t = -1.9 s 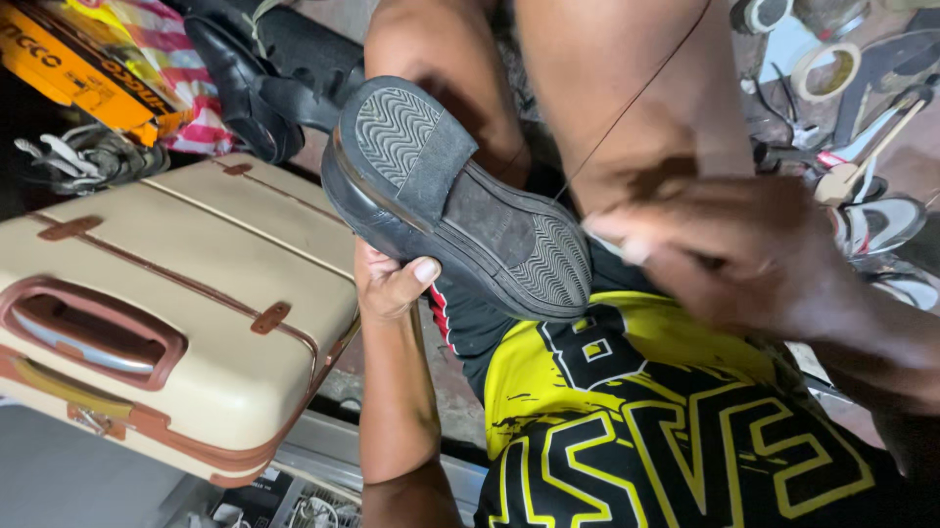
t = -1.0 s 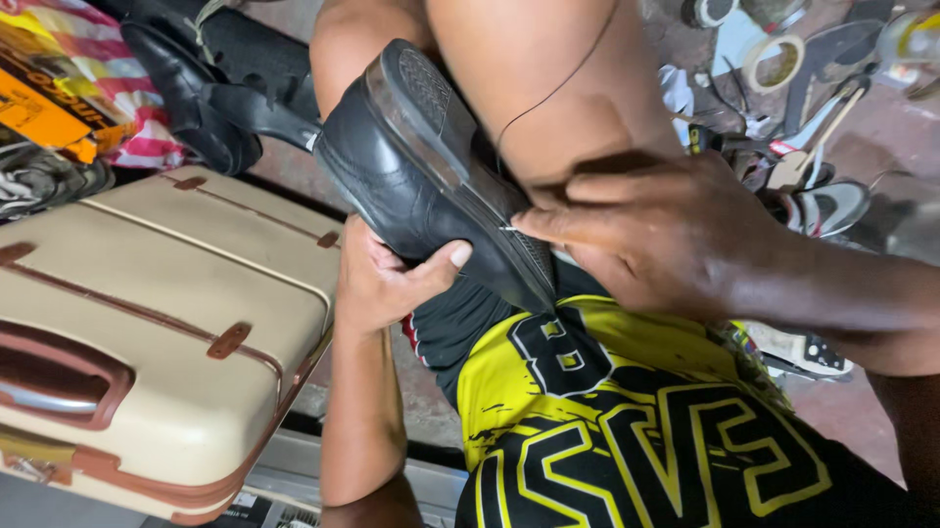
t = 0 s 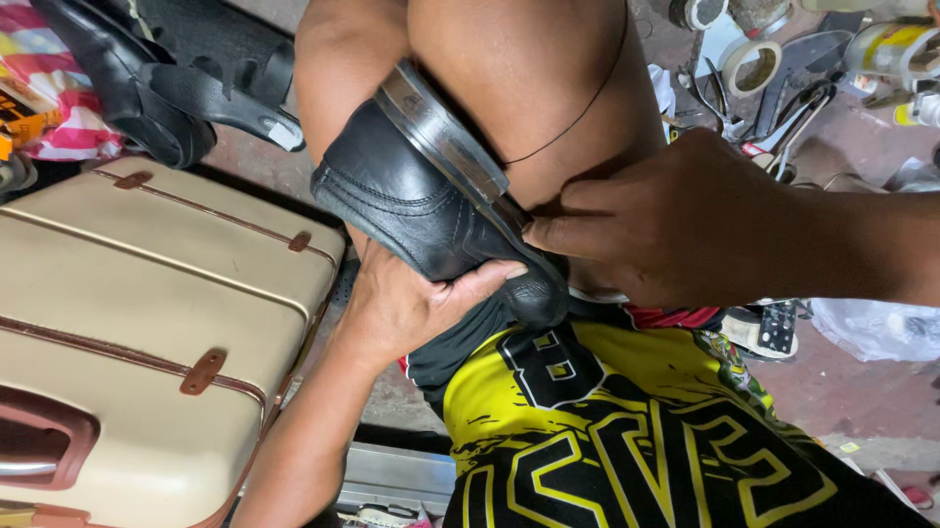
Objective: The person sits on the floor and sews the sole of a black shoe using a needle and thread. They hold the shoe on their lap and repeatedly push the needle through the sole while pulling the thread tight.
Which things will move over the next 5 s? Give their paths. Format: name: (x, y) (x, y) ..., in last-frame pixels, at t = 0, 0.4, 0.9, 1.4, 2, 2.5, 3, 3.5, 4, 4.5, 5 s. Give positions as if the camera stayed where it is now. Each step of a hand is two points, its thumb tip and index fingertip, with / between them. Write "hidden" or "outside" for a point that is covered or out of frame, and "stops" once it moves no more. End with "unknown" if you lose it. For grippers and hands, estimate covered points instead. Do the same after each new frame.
black leather shoe: (433, 198) (434, 204) (448, 221) (468, 229) (441, 208) (437, 207) (436, 202) (439, 201) (440, 197) (460, 215) (425, 241)
wooden-handled stitching needle: (526, 230) (531, 248) (597, 237) (620, 240) (546, 252) (567, 225) (585, 201) (617, 228) (607, 220) (553, 276) (624, 302)
black thread: (580, 114) (579, 115) (586, 123) (600, 121) (566, 110) (564, 111) (565, 117) (592, 132) (579, 127) (604, 145) (619, 175)
left hand: (515, 274)/(486, 236) (508, 282)/(477, 247) (331, 257)/(325, 243) (341, 265)/(357, 286) (437, 253)/(445, 243) (444, 254)/(453, 223) (430, 236)/(435, 233) (572, 281)/(568, 262) (590, 264)/(586, 241) (461, 296)/(443, 273) (500, 324)/(493, 259)
right hand: (589, 279)/(542, 234) (550, 251)/(571, 241) (568, 256)/(570, 241) (581, 263)/(580, 247) (565, 260)/(560, 246) (576, 263)/(556, 236) (613, 221)/(673, 187) (620, 259)/(671, 223) (608, 256)/(656, 217) (562, 284)/(545, 247) (583, 325)/(585, 318)

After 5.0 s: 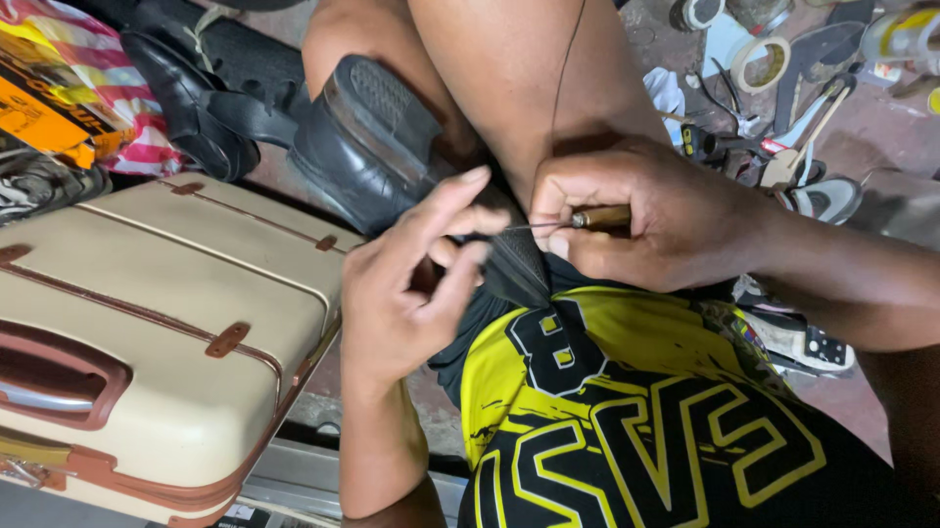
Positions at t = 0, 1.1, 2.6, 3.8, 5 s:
black leather shoe: (394, 158) (393, 134) (406, 164) (426, 177) (448, 182)
wooden-handled stitching needle: (587, 219) hidden (526, 187) (581, 167) (600, 106)
black thread: (561, 88) (538, 69) (577, 66) (572, 76) (606, 26)
left hand: (472, 246)/(453, 171) (515, 234)/(456, 135) (368, 209)/(371, 201) (432, 223)/(426, 195) (424, 227)/(440, 202)
right hand: (551, 246)/(551, 237) (532, 223)/(492, 160) (477, 255)/(464, 169) (566, 183)/(572, 177) (561, 123)/(579, 153)

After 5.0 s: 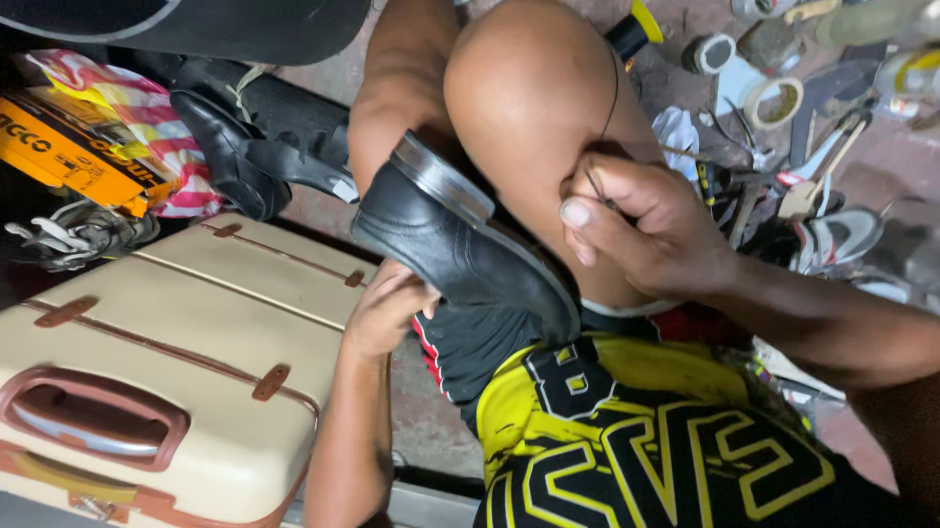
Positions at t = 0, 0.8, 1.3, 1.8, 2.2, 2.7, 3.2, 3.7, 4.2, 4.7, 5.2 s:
black leather shoe: (463, 239) (443, 296) (437, 302) (454, 270) (455, 242) (460, 229) (461, 234) (479, 237) (496, 231) (503, 233) (482, 239)
wooden-handled stitching needle: (605, 198) (536, 324) (496, 398) (508, 303) (520, 255) (520, 250) (517, 254) (592, 233) (622, 229) (628, 231) (556, 247)
black thread: (609, 110) (618, 172) (613, 175) (548, 157) (552, 141) (561, 141) (563, 150) (588, 132) (614, 134) (621, 135) (585, 128)
left hand: (441, 285)/(456, 256) (436, 359)/(399, 282) (453, 377)/(427, 299) (473, 306)/(457, 268) (500, 285)/(481, 262) (508, 283)/(487, 251) (506, 286)/(484, 254) (284, 272)/(291, 269) (310, 257)/(296, 255) (414, 265)/(423, 273) (461, 260)/(461, 279)
right hand: (569, 213)/(586, 238) (733, 322)/(688, 309) (566, 396)/(510, 394) (559, 308)/(526, 299) (574, 250)/(533, 250) (580, 255)/(532, 246) (535, 256)/(542, 250) (562, 254)/(562, 242) (580, 248)/(580, 236) (590, 249)/(588, 235) (576, 254)/(567, 244)

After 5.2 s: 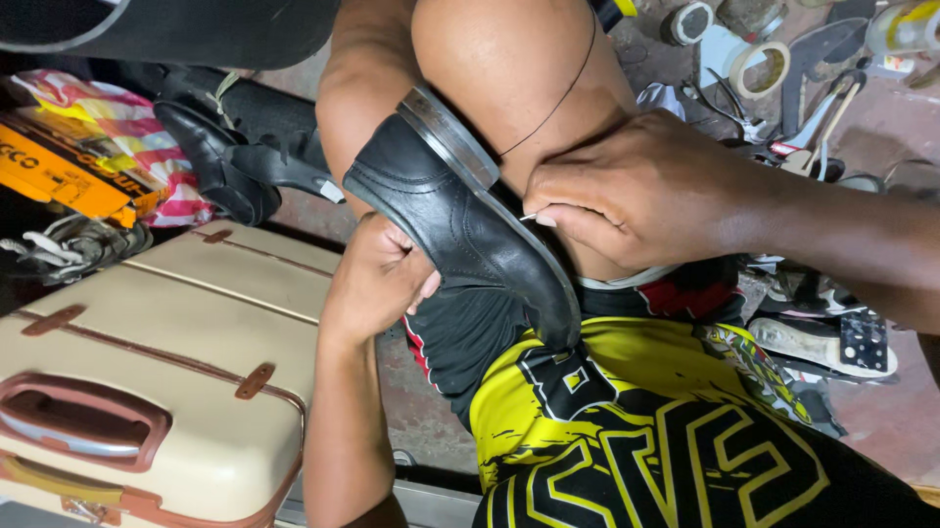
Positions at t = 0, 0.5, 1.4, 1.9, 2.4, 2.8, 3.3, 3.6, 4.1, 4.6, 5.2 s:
black leather shoe: (463, 217) (454, 215) (442, 219) (408, 174) (424, 220) (401, 209) (389, 203) (389, 195) (426, 203) (408, 211) (409, 206)
wooden-handled stitching needle: (532, 216) (516, 218) (575, 180) (538, 256) (542, 243) (526, 250) (535, 238) (540, 231) (548, 220) (512, 230) (517, 224)
black thread: (561, 100) (543, 102) (536, 116) (528, 107) (521, 118) (522, 124) (506, 145) (513, 127) (511, 94) (521, 105) (529, 107)
left hand: (443, 239)/(443, 259) (444, 252)/(450, 237) (374, 245)/(370, 242) (503, 229)/(495, 220) (376, 276)/(365, 239) (496, 283)/(480, 199) (509, 281)/(436, 172) (504, 273)/(428, 162) (370, 240)/(358, 229) (397, 248)/(392, 266) (328, 246)/(325, 246)
right hand: (551, 221)/(543, 212) (543, 237)/(524, 201) (608, 187)/(682, 169) (565, 264)/(564, 215) (528, 265)/(528, 260) (537, 292)/(542, 289) (552, 181)/(550, 159) (681, 115)/(664, 85) (522, 247)/(499, 166) (470, 293)/(457, 208) (480, 283)/(467, 202)

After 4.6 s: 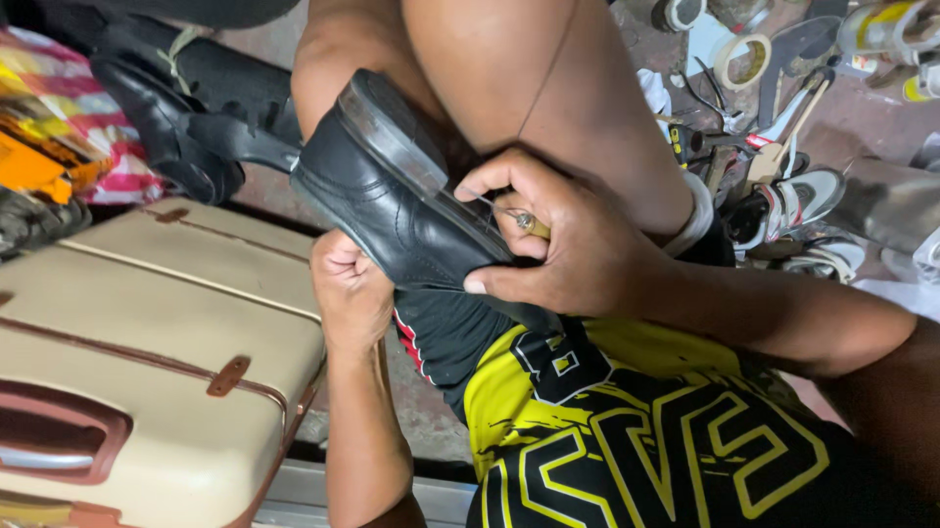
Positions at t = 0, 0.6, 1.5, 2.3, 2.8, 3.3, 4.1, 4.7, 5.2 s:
black leather shoe: (411, 198) (415, 193) (428, 197) (435, 193) (435, 178) (418, 238) (418, 226) (436, 194) (439, 187)
wooden-handled stitching needle: (529, 223) (533, 217) (533, 204) (552, 150) (552, 158) (520, 205) (476, 267) (500, 212) hidden
black thread: (540, 88) (551, 90) (553, 81) (563, 46) (544, 43) (535, 103) (484, 74) (493, 46) (497, 45)
left hand: (395, 236)/(389, 256) (320, 234)/(317, 234) (420, 232)/(422, 241) (452, 252)/(447, 211) (466, 233)/(459, 210) (404, 303)/(371, 227) (432, 287)/(425, 247) (485, 257)/(464, 211) (493, 248)/(468, 182)
right hand: (481, 289)/(470, 198) (490, 278)/(479, 191) (521, 239)/(485, 155) (515, 161)/(545, 174) (518, 160)/(531, 174) (597, 244)/(572, 235) (550, 279)/(492, 256) (571, 218)/(514, 198) (547, 214)/(507, 188)

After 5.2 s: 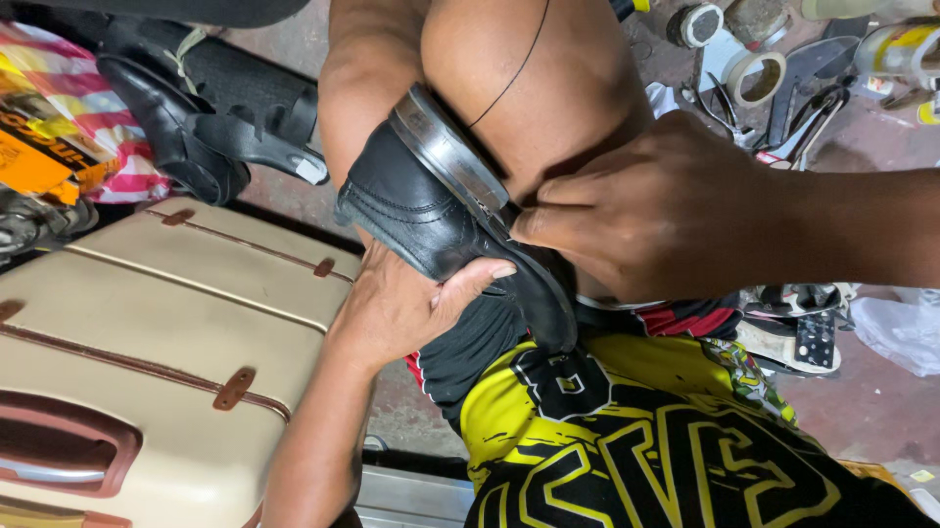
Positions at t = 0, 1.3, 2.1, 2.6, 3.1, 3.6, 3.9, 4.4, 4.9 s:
black leather shoe: (452, 213) (483, 231) (492, 236) (543, 200) (527, 206) (561, 225) (556, 204) (569, 198) (532, 231)
wooden-handled stitching needle: hidden (627, 227) (633, 223) (696, 196) (672, 207) (708, 202) (706, 204) (718, 199) (680, 236)
black thread: (517, 73) (548, 75) (548, 78) (420, 287) (612, 72) (357, 262) (430, 255) (444, 240) (620, 68)
left hand: (506, 276)/(482, 208) (451, 282)/(449, 264) (454, 273)/(460, 281) (371, 271)/(371, 260) (420, 264)/(428, 274) (538, 273)/(529, 263) (385, 258)/(396, 255) (350, 242)/(338, 237) (491, 273)/(478, 269)
right hand: (565, 249)/(526, 222) (599, 245)/(574, 231) (605, 239)/(584, 226) (660, 209)/(650, 200) (642, 218)/(633, 208) (662, 219)/(655, 212) (666, 214)/(660, 205) (685, 211)/(672, 205) (642, 249)/(628, 234)

